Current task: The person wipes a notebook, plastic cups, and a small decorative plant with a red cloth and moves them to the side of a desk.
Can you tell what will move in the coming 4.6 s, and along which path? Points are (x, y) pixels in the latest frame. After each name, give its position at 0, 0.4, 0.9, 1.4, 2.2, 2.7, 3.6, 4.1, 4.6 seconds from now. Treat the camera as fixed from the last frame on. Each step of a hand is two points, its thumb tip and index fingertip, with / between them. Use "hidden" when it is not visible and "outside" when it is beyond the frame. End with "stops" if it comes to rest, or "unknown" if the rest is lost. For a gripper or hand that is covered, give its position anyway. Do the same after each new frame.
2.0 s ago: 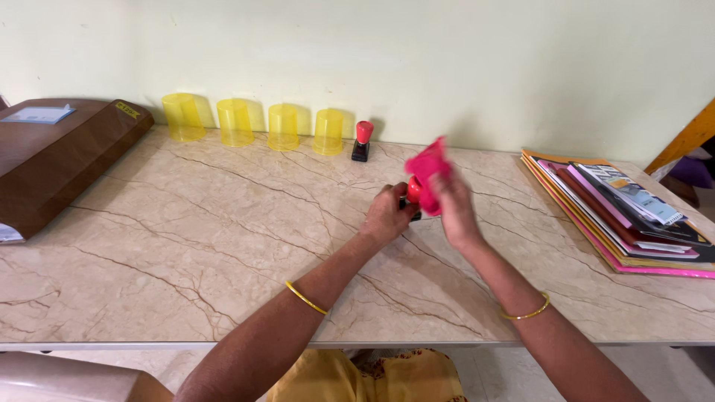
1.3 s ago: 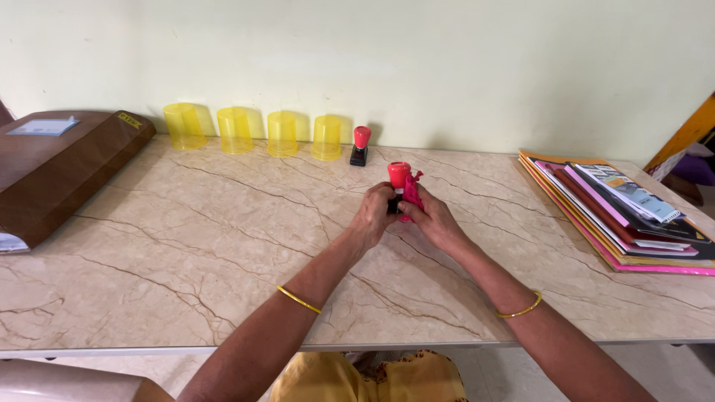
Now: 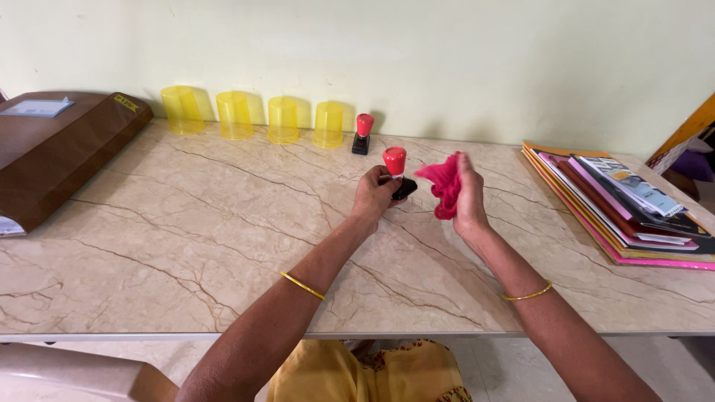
red-handled rubber stamp with black base: (397, 174) (408, 182) (400, 179) (410, 175) (396, 163) (389, 169) (419, 179) (405, 148) (388, 136)
red cloth: (444, 185) (448, 184) (417, 189) (432, 181) (415, 187) (401, 206) (409, 212) (397, 215) (397, 215)
left hand: (398, 180)/(398, 174) (410, 188)/(408, 182) (404, 183)/(404, 178) (411, 185)/(407, 174) (401, 172)/(397, 168) (398, 164)/(396, 176) (417, 209)/(402, 165) (404, 203)/(396, 185) (404, 204)/(396, 195)
right hand: (458, 157)/(444, 172) (448, 186)/(450, 174) (428, 195)/(416, 178) (429, 186)/(424, 175) (421, 188)/(415, 175) (400, 207)/(395, 197) (418, 183)/(425, 168) (403, 150)/(415, 139) (391, 144)/(398, 129)

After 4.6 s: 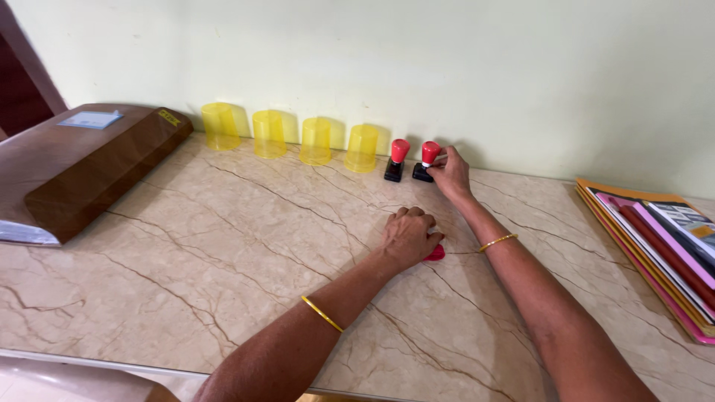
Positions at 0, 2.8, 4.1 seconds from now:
red cloth: (433, 251) (412, 243) hidden
small purple plant in white pot: hidden outside (461, 201)
left hand: (441, 237)/(433, 226) outside (474, 226)/(463, 202)
right hand: (429, 170)/(438, 155) (419, 249)/(425, 239) (483, 194)/(470, 190)

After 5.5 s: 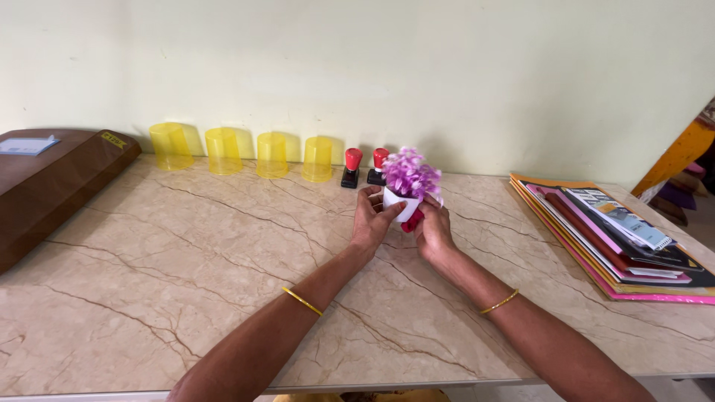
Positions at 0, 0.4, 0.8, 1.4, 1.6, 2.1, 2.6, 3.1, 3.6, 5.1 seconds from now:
red cloth: (412, 219) (406, 218) (408, 221) (409, 215) (402, 221) (398, 207) (418, 200) (422, 208) (405, 220) (397, 216)
small purple plant in white pot: (408, 185) (398, 183) (386, 187) (384, 182) (380, 183) (375, 182) (383, 182) (392, 189) (384, 187) (380, 194)
left hand: (401, 206)/(380, 191) (401, 198)/(378, 188) (402, 201)/(374, 185) (405, 205)/(368, 185) (403, 199)/(366, 182) (382, 183)/(362, 180) (368, 177)/(365, 185) (373, 177)/(392, 190) (356, 178)/(377, 180) (384, 200)/(373, 195)
right hand: (420, 201)/(412, 194) (409, 204)/(405, 196) (406, 204)/(403, 200) (407, 205)/(406, 194) (403, 206)/(397, 197) (396, 202)/(394, 186) (429, 185)/(427, 181) (433, 183)/(428, 179) (397, 215)/(395, 199) (393, 218)/(395, 202)

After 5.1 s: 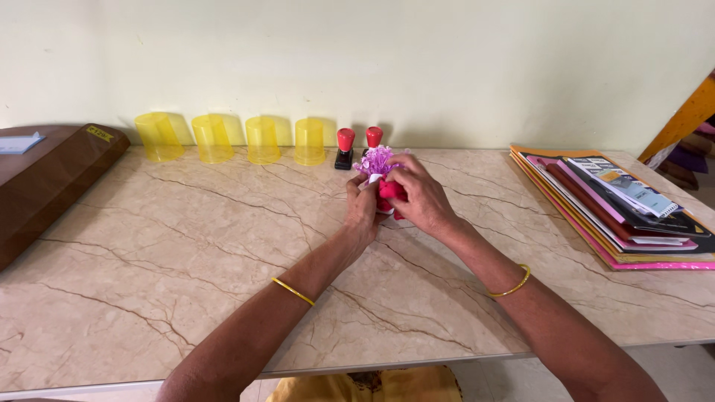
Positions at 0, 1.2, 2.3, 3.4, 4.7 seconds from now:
red cloth: (391, 195) (392, 187) (394, 191) (388, 196) (412, 181)
small purple plant in white pot: (374, 174) (371, 157) (377, 165) (369, 163) (384, 159)
left hand: (378, 180)/(368, 175) (343, 168)/(362, 165) (347, 166)/(365, 175) (349, 174)/(353, 169) (395, 181)/(392, 162)
right hand: (388, 198)/(388, 181) (398, 170)/(391, 164) (401, 178)/(393, 171) (388, 185)/(387, 168) (413, 168)/(403, 157)

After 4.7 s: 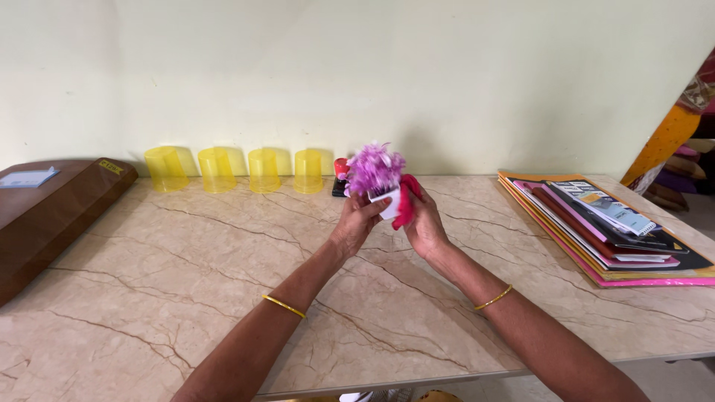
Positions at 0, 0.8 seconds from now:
right hand: (405, 189)/(395, 179) (420, 189)/(411, 178)

